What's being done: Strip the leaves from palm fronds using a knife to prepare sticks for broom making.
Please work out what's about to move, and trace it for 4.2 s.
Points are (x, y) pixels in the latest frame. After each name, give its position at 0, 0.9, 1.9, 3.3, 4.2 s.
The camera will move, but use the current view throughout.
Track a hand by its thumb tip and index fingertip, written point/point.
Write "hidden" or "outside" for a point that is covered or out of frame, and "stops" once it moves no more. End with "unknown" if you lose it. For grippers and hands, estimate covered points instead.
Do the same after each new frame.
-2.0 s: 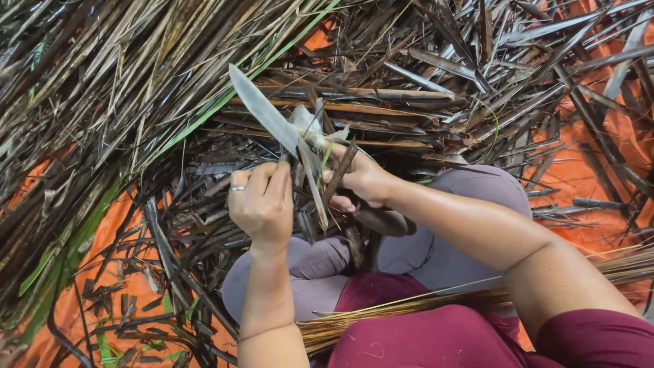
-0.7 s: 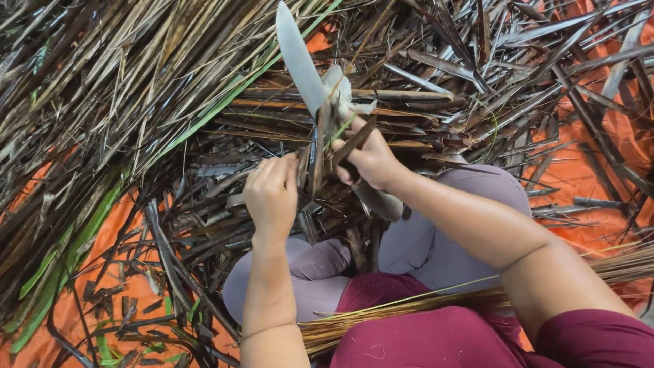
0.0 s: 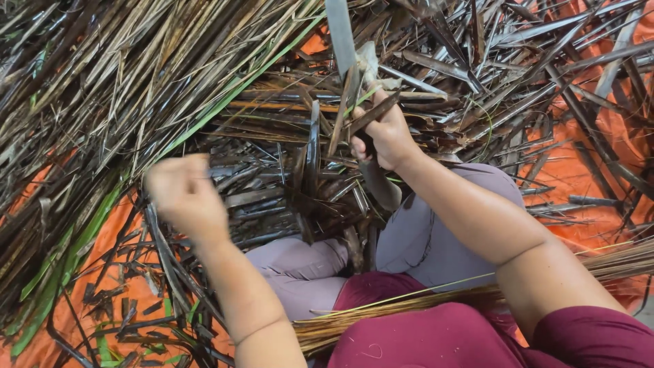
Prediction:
large steel knife: (349, 82) (286, 131) (314, 80) (320, 79) (288, 121)
brown palm leaflet with thin midrib: hidden (256, 130) (288, 133) (275, 121) (272, 126)
left hand: (194, 157)/(205, 163) (240, 130)/(235, 136) (270, 144)/(263, 151) (258, 135)/(251, 141) (261, 124)/(259, 133)
right hand: (353, 109)/(355, 79) (313, 166)/(302, 137) (327, 118)/(323, 94) (327, 99)/(328, 86) (300, 145)/(293, 120)

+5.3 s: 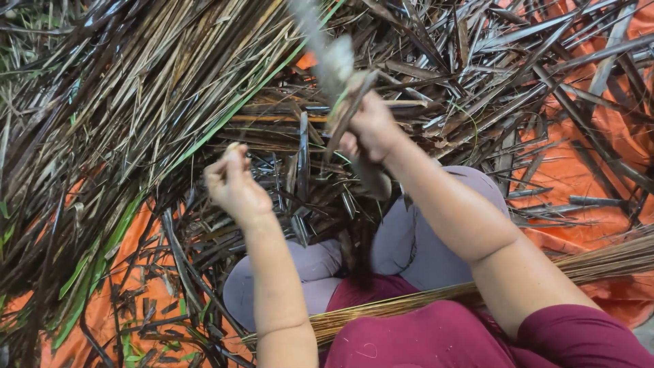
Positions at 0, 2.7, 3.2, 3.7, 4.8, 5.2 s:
large steel knife: (332, 82) hidden hidden (341, 108) (322, 176) (322, 175)
long dark palm leaflet with thin midrib: hidden hidden (282, 124) (263, 144) (303, 167) (306, 164)
left hand: (236, 152)/(228, 161) (353, 176)/(356, 170) (287, 133)/(284, 129) (260, 158)/(248, 152) (301, 185)/(304, 186) (298, 182)/(304, 180)

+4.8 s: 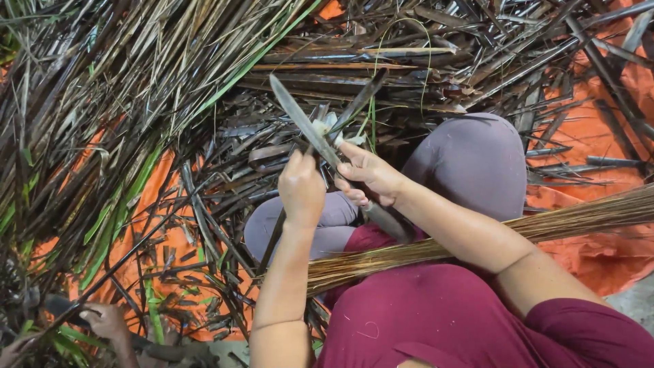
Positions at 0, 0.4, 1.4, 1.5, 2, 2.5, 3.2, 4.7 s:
large steel knife: (331, 156) (331, 156) (318, 155) (325, 140) (392, 39) (315, 150) (383, 59) (318, 94)
long dark palm leaflet with thin midrib: (312, 146) (315, 143) (301, 148) (303, 146) (281, 156) (293, 142) (272, 143) (290, 143)
left hand: (308, 166)/(311, 167) (306, 162)/(312, 161) (300, 166)/(303, 162) (297, 167)/(300, 158) (272, 179)/(270, 164) (282, 162)/(285, 150) (256, 167)/(259, 154) (282, 156)/(284, 153)
right hand: (340, 169)/(330, 142) (339, 167)/(328, 144) (329, 168)/(318, 151) (334, 152)/(323, 131) (386, 40)/(396, 16) (323, 159)/(307, 135) (380, 63)/(382, 52) (332, 119)/(325, 101)

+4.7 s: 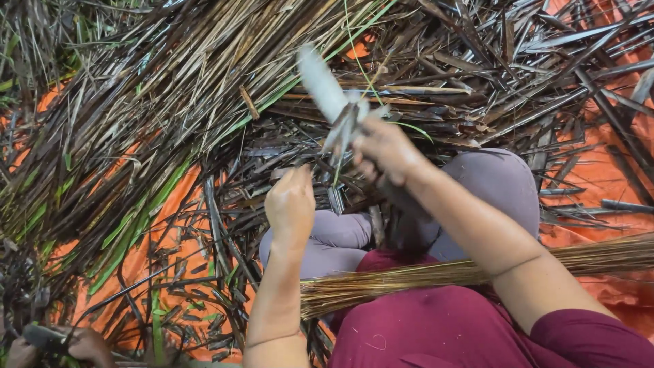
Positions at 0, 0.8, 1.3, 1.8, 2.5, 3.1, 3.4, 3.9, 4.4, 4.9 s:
large steel knife: (344, 121) (375, 110) (339, 161) (350, 140) (327, 183) (327, 170) (322, 168) (343, 121) (342, 122) (329, 150)
left hand: (308, 173)/(310, 171) (302, 174)/(306, 163) (315, 170)/(316, 165) (311, 174)/(315, 165) (303, 182)/(306, 184) (309, 178)/(314, 182) (306, 177)/(311, 179) (297, 174)/(298, 165) (294, 173)/(296, 162) (302, 173)/(303, 166)
right hand: (355, 143)/(350, 127) (377, 119)/(375, 105) (345, 173)/(336, 144) (356, 152)/(348, 131) (333, 196)/(323, 162) (330, 177)/(327, 151) (326, 177)/(323, 146) (349, 133)/(341, 115) (353, 135)/(342, 111) (342, 162)/(330, 135)

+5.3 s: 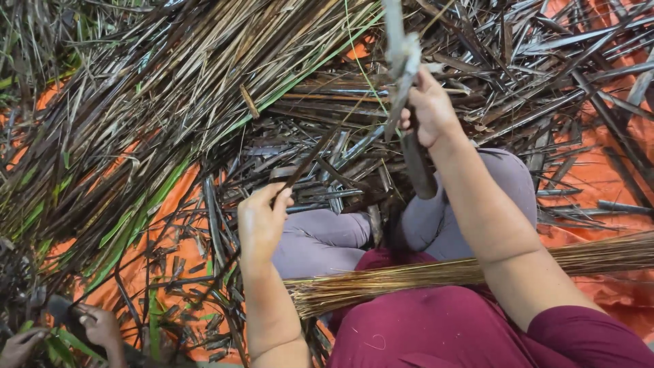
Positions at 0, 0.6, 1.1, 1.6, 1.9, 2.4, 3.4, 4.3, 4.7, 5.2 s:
large steel knife: (400, 77) (322, 174) (357, 102) (324, 153) (352, 110) (321, 151) (325, 142) (318, 152) (353, 105) (391, 84)
long dark palm leaflet with thin midrib: (293, 179) (311, 156) (310, 164) (311, 152) (303, 159) (305, 159) (310, 146) (304, 154) (307, 152) (196, 157)
left hand: (286, 192)/(291, 188) (299, 174)/(306, 175) (304, 175)/(304, 173) (307, 163)/(308, 159) (295, 172)/(297, 166) (301, 168)/(301, 165) (300, 158)/(304, 154) (302, 153)/(306, 160) (295, 165)/(300, 158) (207, 161)/(214, 156)
right hand: (404, 85)/(402, 59) (325, 184)/(327, 175) (362, 117)/(365, 115) (334, 165)/(333, 157) (363, 130)/(363, 120) (335, 170)/(332, 159) (342, 163)/(337, 149) (336, 174)/(331, 160) (366, 131)/(364, 119) (390, 108)/(394, 91)

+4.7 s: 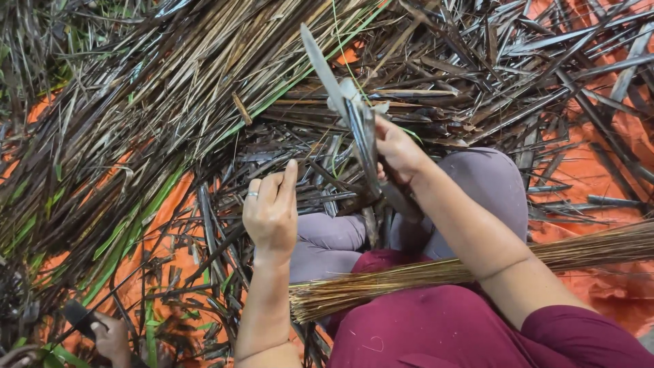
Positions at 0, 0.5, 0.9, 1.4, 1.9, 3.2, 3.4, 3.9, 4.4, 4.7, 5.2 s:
large steel knife: (344, 112) (382, 91) (369, 113) (332, 143) (325, 163) (427, 60) (365, 96) (327, 147) (331, 141) (327, 142) (346, 132)
long dark palm leaflet with thin midrib: (300, 160) (190, 170) (95, 177) (340, 124) (329, 141) (262, 189) (287, 158) (311, 148) (309, 152) (311, 154) (314, 158)
left hand: (289, 174)/(294, 167) (201, 172)/(209, 168) (35, 184)/(9, 175) (319, 147)/(315, 149) (314, 168)/(309, 169) (245, 199)/(246, 198) (273, 165)/(274, 166) (303, 150)/(303, 151) (296, 155)/(296, 155) (302, 158)/(302, 159) (314, 166)/(308, 170)
right hand: (358, 138)/(356, 126) (381, 115)/(384, 97) (368, 132)/(375, 103) (346, 167)/(338, 129) (342, 184)/(326, 148) (427, 48)/(438, 19) (365, 120)/(370, 108) (335, 164)/(327, 132) (345, 168)/(337, 137) (342, 166)/(334, 132) (363, 163)/(355, 130)

